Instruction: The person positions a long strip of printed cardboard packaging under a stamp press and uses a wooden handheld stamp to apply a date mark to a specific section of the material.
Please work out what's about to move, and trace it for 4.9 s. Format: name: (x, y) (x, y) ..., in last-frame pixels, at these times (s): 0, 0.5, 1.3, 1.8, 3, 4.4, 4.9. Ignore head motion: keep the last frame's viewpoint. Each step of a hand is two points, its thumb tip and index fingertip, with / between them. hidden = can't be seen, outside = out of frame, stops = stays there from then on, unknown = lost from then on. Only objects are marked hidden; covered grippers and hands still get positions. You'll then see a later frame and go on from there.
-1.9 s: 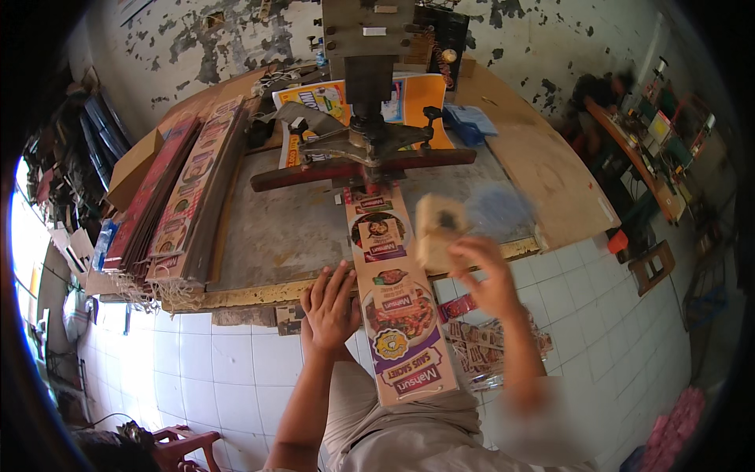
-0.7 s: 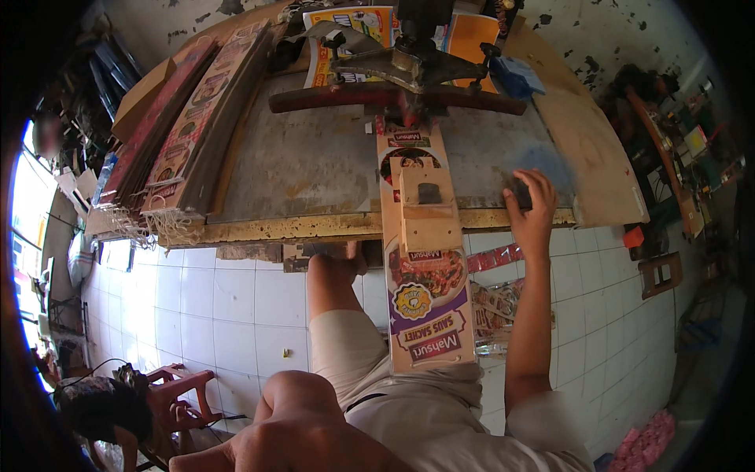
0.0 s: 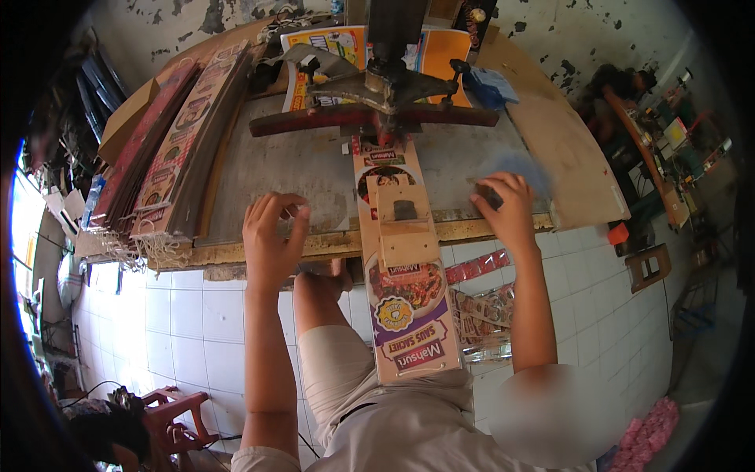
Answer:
left hand: (304, 210)/(298, 204) (302, 214)/(296, 204) (308, 218)/(301, 210) (354, 228)/(354, 202) (370, 241)/(376, 210) (372, 243)/(377, 215) (352, 260)/(348, 243)
right hand: (475, 197)/(482, 185) (439, 188)/(438, 180) (422, 205)/(406, 171) (421, 215)/(413, 176) (422, 224)/(428, 186) (423, 225)/(426, 192) (409, 277)/(406, 253)

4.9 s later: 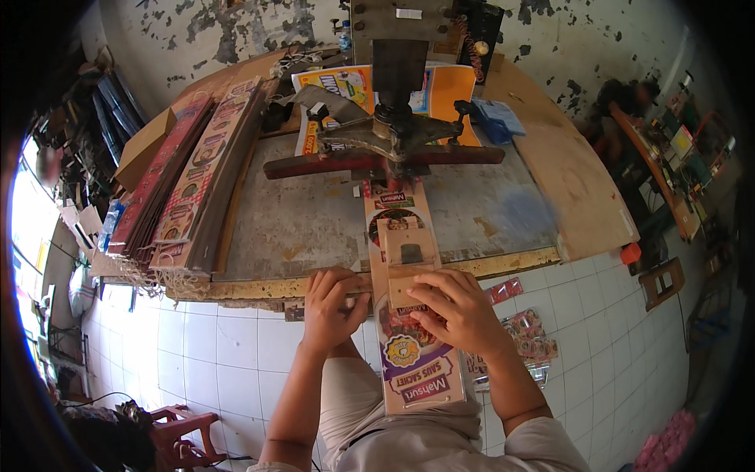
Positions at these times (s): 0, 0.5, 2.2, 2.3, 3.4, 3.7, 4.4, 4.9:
wooden block stamp: (413, 267) (412, 264) (412, 266) (412, 266) (430, 250) (410, 256) (393, 207) (393, 208)
left hand: (363, 297)/(359, 282) (369, 294)/(364, 267) (385, 292)/(383, 258) (386, 292)/(383, 258) (380, 291)/(374, 257) stops
right hand: (417, 315)/(414, 292) (422, 293)/(428, 257) (431, 292)/(449, 240) (431, 291)/(450, 240) (436, 300)/(438, 274) (425, 300)/(421, 277) (399, 225)/(397, 206) (401, 228)/(398, 209)

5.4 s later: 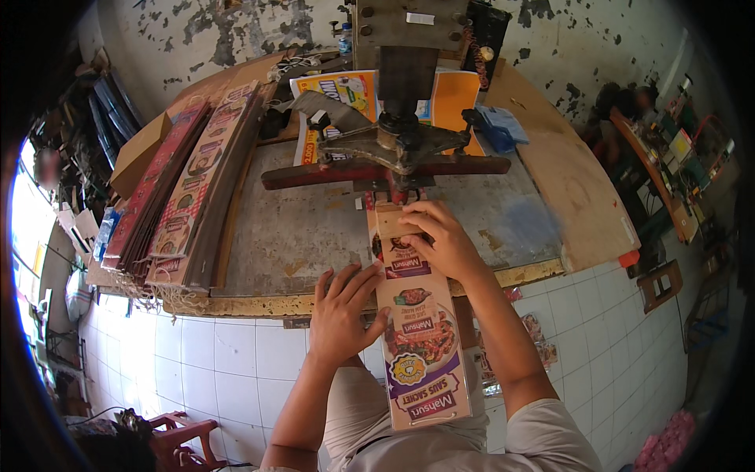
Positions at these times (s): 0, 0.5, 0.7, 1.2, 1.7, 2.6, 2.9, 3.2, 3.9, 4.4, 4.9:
wooden block stamp: (396, 221) (397, 221) (395, 221) (395, 220) (398, 221) (400, 221) (399, 220) (400, 221) (401, 220) (467, 257) (518, 235)
right hand: (404, 240)/(404, 222) (432, 221)/(432, 206) (427, 226)/(423, 208) (426, 224)/(422, 208) (419, 223)/(427, 212) (416, 226)/(427, 213) (416, 226)/(427, 212) (416, 226)/(427, 213) (408, 234)/(418, 218) (478, 295)/(493, 281) (505, 275)/(521, 258)

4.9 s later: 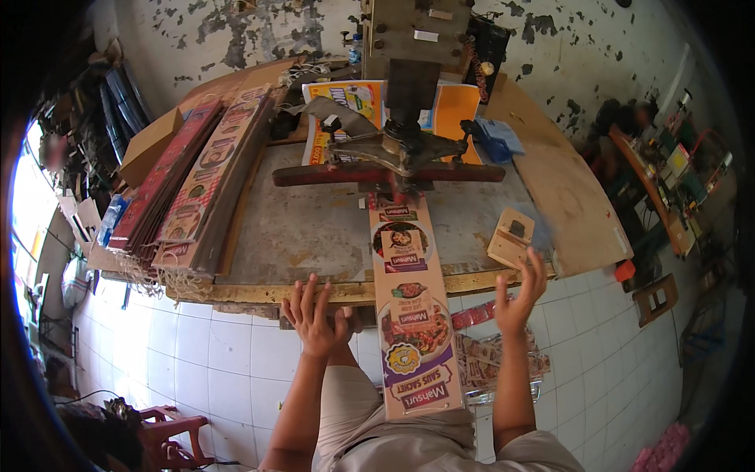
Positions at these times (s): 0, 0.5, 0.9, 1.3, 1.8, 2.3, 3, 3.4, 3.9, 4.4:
right hand: (498, 277)/(513, 261) (447, 302)/(469, 286) stops

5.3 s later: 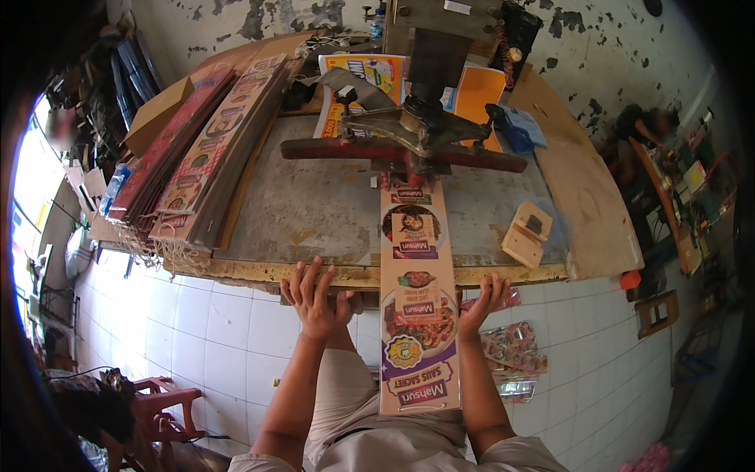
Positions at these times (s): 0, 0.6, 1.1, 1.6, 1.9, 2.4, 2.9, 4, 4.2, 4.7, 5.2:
left hand: (339, 291)/(327, 268) (333, 290)/(324, 267) (335, 290)/(324, 266) (339, 290)/(329, 264) (340, 293)/(331, 264) (376, 327)/(366, 296) (385, 341)/(377, 307) (388, 326)/(389, 294) stops
right hand: (457, 291)/(480, 279) (455, 290)/(477, 278) (455, 290)/(478, 276) (468, 301)/(481, 283) (469, 318)/(473, 296) (449, 335)/(460, 298) (445, 324)/(454, 290) (449, 311)/(454, 286) (447, 313)/(452, 288) stops

